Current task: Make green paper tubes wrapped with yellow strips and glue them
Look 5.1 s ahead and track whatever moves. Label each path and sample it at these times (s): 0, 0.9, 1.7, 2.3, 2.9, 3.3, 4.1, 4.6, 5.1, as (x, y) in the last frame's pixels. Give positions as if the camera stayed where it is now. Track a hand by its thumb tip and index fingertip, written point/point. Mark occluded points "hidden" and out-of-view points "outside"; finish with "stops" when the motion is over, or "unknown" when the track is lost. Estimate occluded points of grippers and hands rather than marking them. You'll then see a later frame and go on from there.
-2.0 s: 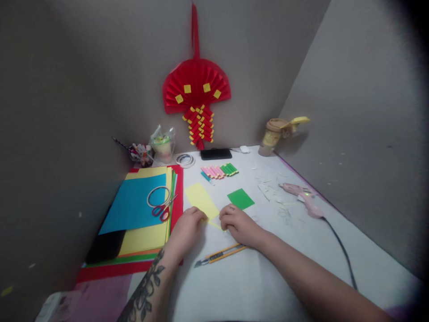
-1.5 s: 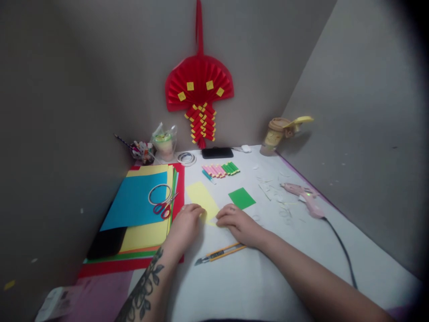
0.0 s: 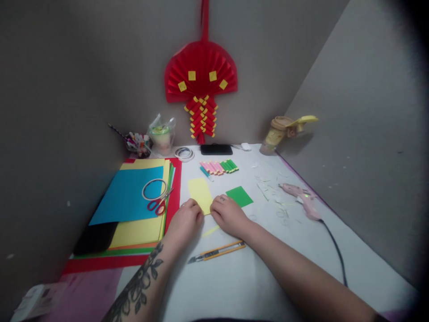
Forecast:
thin yellow paper strip: (211, 231) (211, 231) (211, 231) (211, 233) hidden hidden hidden hidden (224, 204)
left hand: (201, 212)/(202, 217) (196, 211)/(197, 216) (196, 222)/(199, 223) (189, 218)/(193, 221) (196, 215)/(199, 214) (196, 218)/(196, 223) (198, 213)/(198, 218) (194, 219)/(202, 216) (190, 210)/(196, 209)
right hand: (213, 211)/(212, 215) (215, 206)/(215, 210) (218, 214)/(216, 217) (222, 227)/(220, 226) (220, 213)/(215, 211) (215, 210)/(215, 214) (214, 208)/(214, 213) (213, 216)/(211, 218) (219, 258)/(218, 249)

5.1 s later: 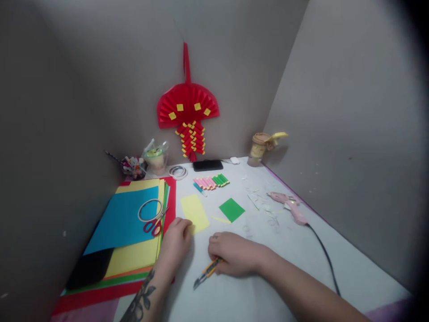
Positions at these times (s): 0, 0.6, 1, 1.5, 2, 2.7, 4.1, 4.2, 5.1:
orange utility knife: (210, 269) (227, 222) (227, 225) (226, 226) (224, 227) (221, 230) (208, 243) (207, 248) (214, 234)
left hand: (187, 228)/(193, 227) (199, 233)/(209, 230) (200, 233)/(209, 229) (200, 232)/(211, 227) (197, 234)/(204, 233) (198, 232)/(204, 232) (199, 231)/(202, 234) (197, 231)/(202, 233) (194, 231)/(203, 229)
right hand: (218, 275)/(216, 265) (230, 223)/(227, 223) (231, 226)/(228, 226) (230, 228)/(228, 228) (230, 229)/(227, 229) (226, 233)/(224, 232) (213, 246)/(210, 246) (213, 250)/(209, 249) (219, 236)/(219, 234)

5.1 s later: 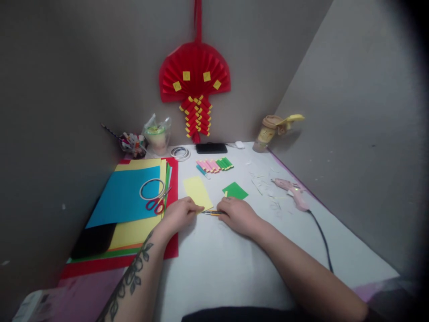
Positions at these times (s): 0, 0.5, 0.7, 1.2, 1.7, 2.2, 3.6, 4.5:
thin yellow paper strip: (225, 194) (225, 194) (225, 194) (225, 201) (225, 205) (217, 214) (223, 205) (212, 209)
thin yellow paper strip: hidden (208, 209) (206, 209) (207, 204) (208, 199) (213, 204) (219, 208) (209, 207)
orange utility knife: (216, 214) (214, 215) (211, 217) (213, 251) stops
left hand: (196, 211)/(204, 209) (196, 210)/(204, 209) (195, 210)/(204, 209) (197, 212)/(199, 212) (198, 205)/(197, 209) (206, 211)/(208, 210) (213, 213)/(215, 217) (195, 205)/(195, 208)
right hand: (220, 216)/(220, 215) (215, 218)/(214, 216) (214, 219)/(213, 218) (227, 198)/(224, 197) (225, 197)/(227, 198) (216, 202)/(220, 196) (217, 202)/(215, 198) (223, 207)/(227, 211)

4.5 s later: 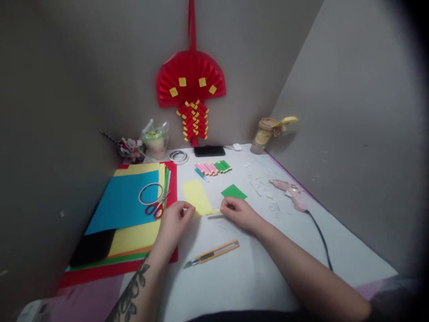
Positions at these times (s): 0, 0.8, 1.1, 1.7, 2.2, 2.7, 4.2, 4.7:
pale yellow paper rectangle: (196, 197) (197, 198) (187, 183) stops
thin yellow paper strip: (210, 213) (214, 242) stops
thin yellow paper strip: (207, 211) (213, 241) stops
green paper square: (234, 193) (233, 197) (232, 194) (221, 200) (207, 209) (203, 214) (214, 206) (214, 206)
thin white tape roll: (151, 194) (151, 194) (151, 194) (151, 194) (151, 194) (150, 195) (205, 208) (207, 210)
left hand: (194, 209)/(195, 212) (196, 227)/(207, 209) (193, 209)/(193, 191) (210, 239)/(216, 244) (143, 206)/(142, 206) (151, 201)/(153, 200) (213, 219)/(214, 215) (216, 223)/(218, 220)
right hand: (222, 210)/(226, 214) (242, 195)/(234, 192) (234, 206)/(222, 198) (235, 209)/(219, 198) (222, 219)/(210, 209) (220, 221)/(207, 214) (221, 210)/(214, 198) (222, 209)/(220, 206)

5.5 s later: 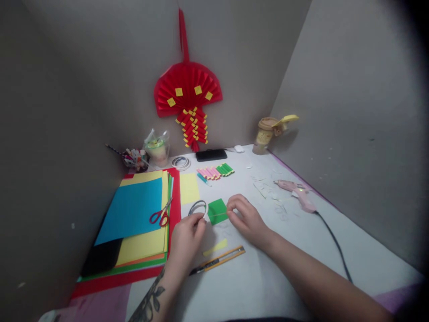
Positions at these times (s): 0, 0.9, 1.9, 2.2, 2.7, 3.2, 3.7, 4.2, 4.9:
green paper square: (218, 211) (218, 211) (219, 211) (216, 212) (210, 210) stops
thin white tape roll: (198, 212) (147, 212) stops
short piece of white tape: (220, 215) (220, 221) (236, 193) (223, 191) (224, 209) (216, 213) stops
left hand: (202, 219)/(205, 216) (207, 224)/(210, 216) (208, 224)/(215, 208) (204, 225)/(215, 215) (205, 218)/(209, 216) (207, 221)/(212, 222) stops
right hand: (230, 211)/(229, 214) (229, 219)/(235, 223) (233, 196)/(233, 196) (224, 199)/(220, 194) (220, 215)/(222, 216) (216, 218)/(217, 221) stops

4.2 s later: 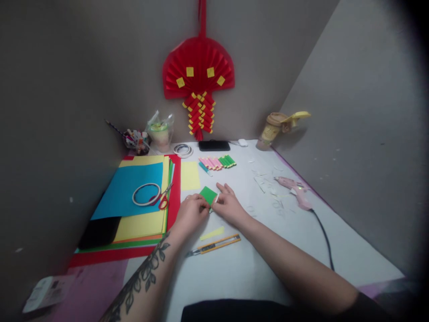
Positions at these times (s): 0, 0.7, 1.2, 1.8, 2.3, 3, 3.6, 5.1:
right hand: (214, 206)/(216, 208) (214, 206)/(214, 208) (214, 205)/(214, 208) (215, 205)/(215, 207) (219, 196)/(219, 197) (220, 197)/(219, 198) (220, 197)/(219, 199) (223, 194)/(222, 192)

